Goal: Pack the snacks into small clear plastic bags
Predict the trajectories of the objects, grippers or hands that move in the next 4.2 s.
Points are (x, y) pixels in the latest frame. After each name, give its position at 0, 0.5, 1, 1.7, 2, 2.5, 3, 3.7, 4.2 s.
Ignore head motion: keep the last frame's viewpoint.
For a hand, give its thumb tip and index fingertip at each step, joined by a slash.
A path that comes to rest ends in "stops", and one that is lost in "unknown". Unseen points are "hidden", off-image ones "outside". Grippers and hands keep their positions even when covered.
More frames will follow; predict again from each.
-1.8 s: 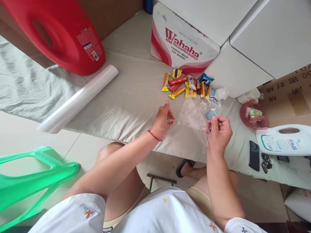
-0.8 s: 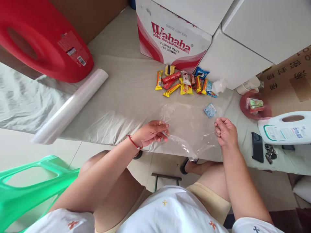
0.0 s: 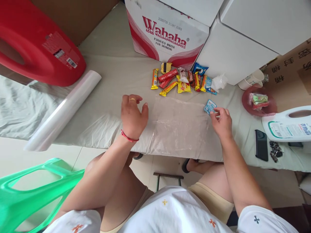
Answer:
bunch of yellow and red snack bars: (200, 82) (200, 82) (200, 82) (200, 82) (200, 82) (200, 82) (199, 83) (186, 113) (182, 114)
left hand: (146, 105)/(143, 102) (173, 122)/(172, 110) (174, 123)/(172, 111) (173, 124)/(171, 113) (173, 125)/(170, 112) (173, 124)/(170, 112) (173, 124)/(170, 112) (168, 118)/(166, 108) (159, 120)/(164, 108)
right hand: (210, 112)/(212, 111) (193, 161)/(190, 146) (189, 104)/(186, 103) (193, 106)/(194, 107) (188, 102)/(186, 101) (202, 85)/(202, 85) (193, 84)/(199, 83) (188, 123)/(187, 111) (183, 121)/(184, 113)

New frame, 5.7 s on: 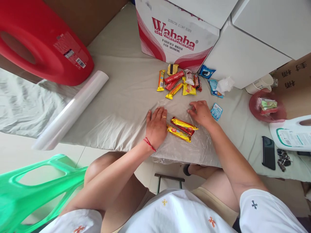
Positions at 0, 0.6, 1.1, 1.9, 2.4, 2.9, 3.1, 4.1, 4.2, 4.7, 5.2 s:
clear plastic film sheet: (184, 134) (186, 135) (186, 135) (183, 136) (182, 136) (182, 134) (184, 133) (183, 133) (182, 131) (174, 124) (174, 123)
bunch of yellow and red snack bars: (182, 129) (182, 129) (182, 129) (182, 127) (183, 127) (183, 123) (185, 124) (184, 123) (181, 124) (176, 124) (178, 123)
left hand: (163, 121)/(167, 111) (182, 135)/(187, 124) (170, 120)/(173, 113) (156, 121)/(162, 121) (160, 128)/(164, 108) (154, 122)/(162, 124) (170, 120)/(175, 123) (173, 135)/(176, 136) (172, 134)/(175, 136) (171, 129)/(165, 120) (150, 113)/(156, 108)
right hand: (189, 110)/(188, 105) (189, 109)/(188, 110) (192, 117)/(190, 118) (187, 133)/(180, 129) (186, 133)/(182, 133) (191, 129)/(186, 129) (191, 129)/(185, 128) (192, 127)/(187, 127) (188, 122)/(184, 122) (183, 116)/(180, 117) (182, 116)/(182, 119)

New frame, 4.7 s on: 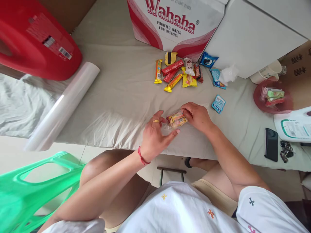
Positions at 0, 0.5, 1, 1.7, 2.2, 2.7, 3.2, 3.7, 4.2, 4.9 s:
clear plastic film sheet: (175, 120) (174, 119) (185, 119) (188, 118) (188, 118) (181, 118) (182, 117) (173, 122) (167, 120) (172, 121)
bunch of yellow and red snack bars: (177, 120) (179, 119) (186, 119) (188, 118) (188, 118) (181, 119) (183, 116) (174, 123) stops
left hand: (172, 125)/(164, 116) (149, 109)/(154, 103) (176, 120)/(184, 116) (183, 122)/(186, 118) (183, 121)/(187, 117) (180, 119)/(182, 113) (175, 115)/(180, 114) (170, 111)/(173, 111) (153, 121)/(150, 122) (163, 115)/(159, 116)
right hand: (184, 111)/(180, 112) (182, 110)/(183, 114) (198, 108)/(198, 110) (202, 113)/(207, 119) (202, 108)/(205, 111) (183, 117)/(179, 117) (172, 140)/(170, 127) (176, 121)/(171, 114) (177, 121)/(174, 115) (178, 123)/(178, 117)

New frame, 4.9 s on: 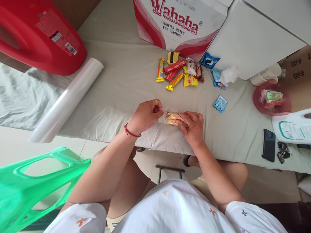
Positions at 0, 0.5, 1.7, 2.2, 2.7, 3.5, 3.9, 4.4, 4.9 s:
clear plastic film sheet: (172, 118) (179, 119) (177, 118) (177, 119) (178, 120) (178, 118) (179, 119) (179, 119) (188, 118)
bunch of yellow and red snack bars: (174, 118) (179, 120) (177, 118) (177, 119) (179, 120) (178, 118) (179, 119) (179, 119) (188, 118)
left hand: (163, 112)/(159, 113) (175, 115)/(178, 121) (179, 122)/(180, 103) (179, 125)/(181, 113) (179, 125)/(181, 112) (178, 130)/(181, 106) (175, 120)/(179, 113) (175, 122)/(179, 114) (183, 117)/(189, 95)
right hand: (177, 120)/(177, 115) (177, 120)/(175, 114) (181, 121)/(177, 113) (181, 122)/(178, 114) (178, 114)/(178, 115) (182, 121)/(180, 113) (184, 124)/(180, 114) (178, 125)/(178, 115) (196, 118)/(180, 121)

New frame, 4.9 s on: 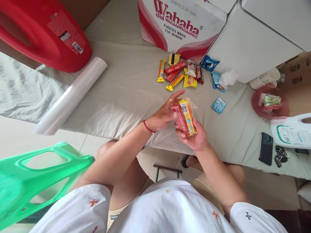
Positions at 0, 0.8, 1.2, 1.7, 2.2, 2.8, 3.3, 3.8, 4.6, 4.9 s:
clear plastic film sheet: (186, 116) (182, 119) (185, 119) (189, 129) (288, 98) (277, 86) stops
bunch of yellow and red snack bars: (186, 117) (182, 119) (185, 119) (189, 129) (288, 98) (277, 86) stops
folded whitish plastic bag: (229, 78) (229, 78) (229, 78) (229, 78) (229, 78) (229, 78) (232, 72) (246, 72) (192, 101) (195, 102)
right hand: (193, 117)/(178, 120) (180, 130)/(178, 126) (187, 127)/(180, 126) (187, 133)/(184, 133) (285, 93)/(270, 105) (221, 99)/(219, 102) (232, 74)/(233, 74) (252, 67)/(259, 77) (197, 111)/(202, 103) (197, 108)/(196, 109)

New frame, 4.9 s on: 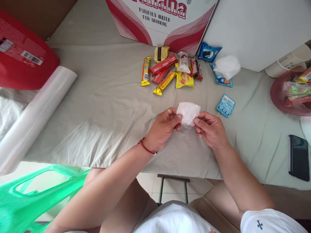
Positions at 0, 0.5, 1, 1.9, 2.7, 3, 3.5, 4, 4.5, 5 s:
square light blue snack packet: (225, 106) (225, 106) (225, 106) (195, 58) (196, 61) stops
folded whitish plastic bag: (188, 114) (188, 118) (190, 125) hidden (186, 107) (190, 102) (179, 91) (173, 100) (201, 109) (202, 103)
left hand: (185, 114)/(180, 115) (182, 112)/(179, 115) (190, 126)/(190, 118) unknown
right hand: (195, 118)/(195, 117) (196, 119)/(196, 119) (203, 117)/(200, 118) (196, 74)/(200, 67) (195, 107)/(194, 107) (195, 104)/(195, 106) (193, 107)/(196, 107) (195, 112)/(198, 116) (204, 124)/(206, 129) (205, 123)/(206, 127)

